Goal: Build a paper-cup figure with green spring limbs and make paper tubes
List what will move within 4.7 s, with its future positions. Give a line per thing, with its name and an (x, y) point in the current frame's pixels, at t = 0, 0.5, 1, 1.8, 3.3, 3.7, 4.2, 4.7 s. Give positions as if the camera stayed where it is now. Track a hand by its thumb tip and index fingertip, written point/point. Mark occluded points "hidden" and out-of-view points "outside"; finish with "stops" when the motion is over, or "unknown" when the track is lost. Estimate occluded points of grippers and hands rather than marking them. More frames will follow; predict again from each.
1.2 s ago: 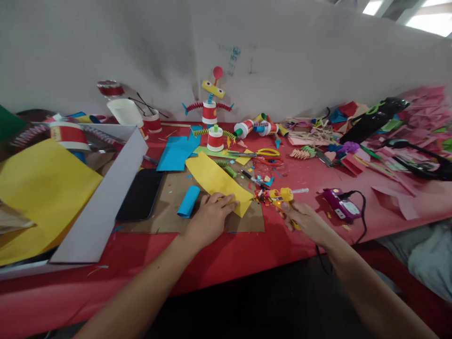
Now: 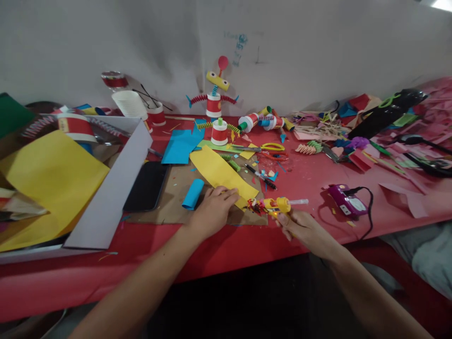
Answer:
yellow hot glue gun: (280, 205) (305, 186) (297, 184) (304, 189) stops
blue paper tube: (193, 194) (193, 194) (183, 190) (207, 193) (235, 217) stops
yellow paper strip: (222, 175) (222, 175) (222, 175) (227, 187) (240, 191) (238, 192) stops
left hand: (227, 204)/(239, 199) (229, 204)/(240, 201) (192, 188)/(187, 177) (204, 205)/(201, 191) (227, 222)/(228, 212) (228, 224)/(232, 218) (227, 224)/(231, 218) (224, 239)/(233, 226)
right hand: (277, 214)/(287, 235) (297, 193)/(298, 206) (300, 191)/(303, 181) (235, 187)/(230, 190) (248, 217)/(240, 209) (248, 217)/(241, 210) (251, 216)/(242, 214) (253, 220)/(244, 216)

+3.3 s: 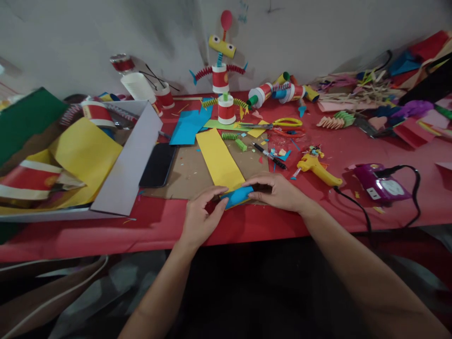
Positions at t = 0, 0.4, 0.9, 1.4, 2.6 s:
blue paper tube: (238, 196) (239, 196) (239, 195) (238, 197) (234, 186)
yellow paper strip: (221, 163) (219, 164) (218, 163) (215, 164) (206, 157)
left hand: (226, 199)/(228, 191) (227, 201)/(232, 196) (226, 201)/(231, 196) (223, 215)/(232, 203) (223, 193)/(227, 183)
right hand: (248, 195)/(241, 188) (248, 196)/(241, 189) (251, 195)/(243, 192) (253, 198)/(243, 195) (244, 187)/(236, 181)

